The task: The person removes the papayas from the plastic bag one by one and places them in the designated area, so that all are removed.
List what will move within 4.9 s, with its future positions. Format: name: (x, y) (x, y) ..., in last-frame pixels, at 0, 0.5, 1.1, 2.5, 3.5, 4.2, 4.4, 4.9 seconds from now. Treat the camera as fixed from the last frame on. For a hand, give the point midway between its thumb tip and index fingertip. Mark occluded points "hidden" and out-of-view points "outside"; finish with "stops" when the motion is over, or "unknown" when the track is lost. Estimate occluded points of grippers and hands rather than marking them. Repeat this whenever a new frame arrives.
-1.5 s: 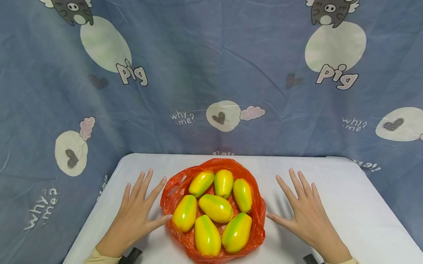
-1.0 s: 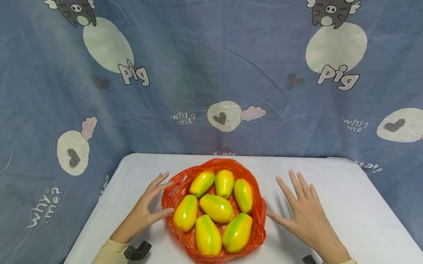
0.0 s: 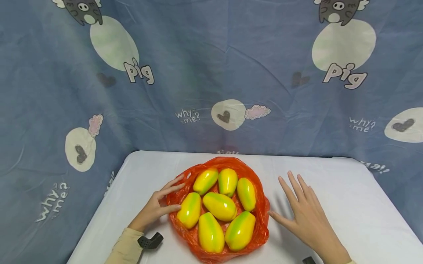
yellow-green papaya: (220, 206) (220, 206) (220, 206) (219, 206) (219, 206) (224, 199) (227, 196) (238, 188)
left hand: (178, 194) (179, 196) (179, 201) (179, 204) stops
right hand: (267, 194) (259, 194) (232, 196) (206, 203) (206, 206) (213, 196) (217, 193) (230, 185)

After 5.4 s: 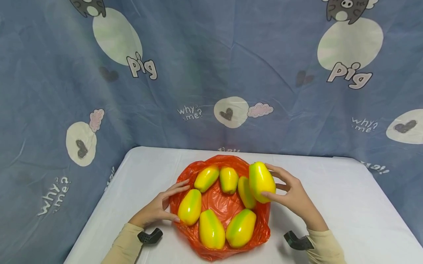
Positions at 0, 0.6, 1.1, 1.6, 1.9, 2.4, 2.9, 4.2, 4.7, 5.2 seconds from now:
yellow-green papaya: (262, 182) (283, 183) (285, 187) stops
right hand: (257, 177) (276, 178) (278, 182) (279, 183) (279, 182) (278, 181) (277, 184) stops

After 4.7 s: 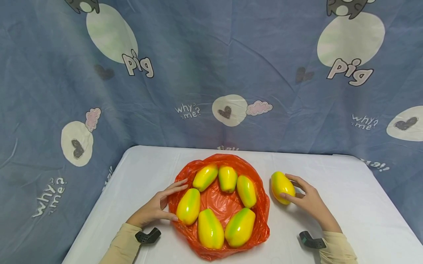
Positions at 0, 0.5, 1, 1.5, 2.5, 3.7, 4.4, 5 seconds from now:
yellow-green papaya: (283, 188) (281, 188) (271, 189) stops
right hand: (276, 183) (277, 183) (278, 182) (272, 185) (262, 182) (205, 206) (195, 223) (195, 228)

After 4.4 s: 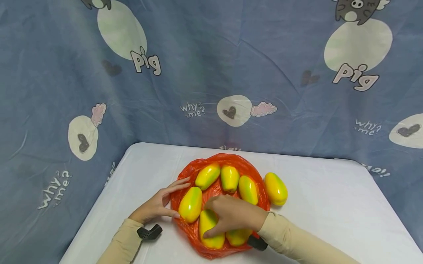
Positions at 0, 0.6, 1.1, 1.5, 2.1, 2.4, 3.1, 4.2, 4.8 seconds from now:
yellow-green papaya: (211, 229) (212, 229) (213, 217) (214, 208) (214, 207) (216, 205) (232, 189) (277, 177) (290, 179)
right hand: (197, 221) (197, 226) (200, 213) (203, 203) (203, 203) (206, 201) (223, 185) (270, 174) (286, 177)

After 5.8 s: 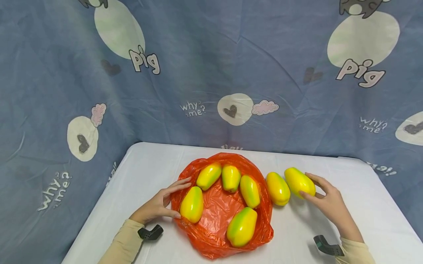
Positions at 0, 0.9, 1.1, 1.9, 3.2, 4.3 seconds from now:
right hand: (295, 181) (292, 186) (292, 186) (293, 186) (289, 177) (238, 216)

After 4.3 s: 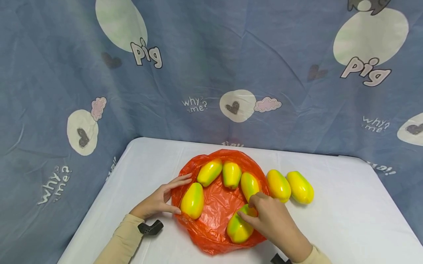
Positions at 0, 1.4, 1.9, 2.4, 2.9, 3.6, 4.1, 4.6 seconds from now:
yellow-green papaya: (241, 224) (237, 223) (236, 222) (239, 209) (252, 195) (273, 182) (293, 179) (307, 180)
right hand: (239, 213) (222, 216) (221, 216) (225, 206) (242, 191) (265, 177) (284, 175) (300, 176)

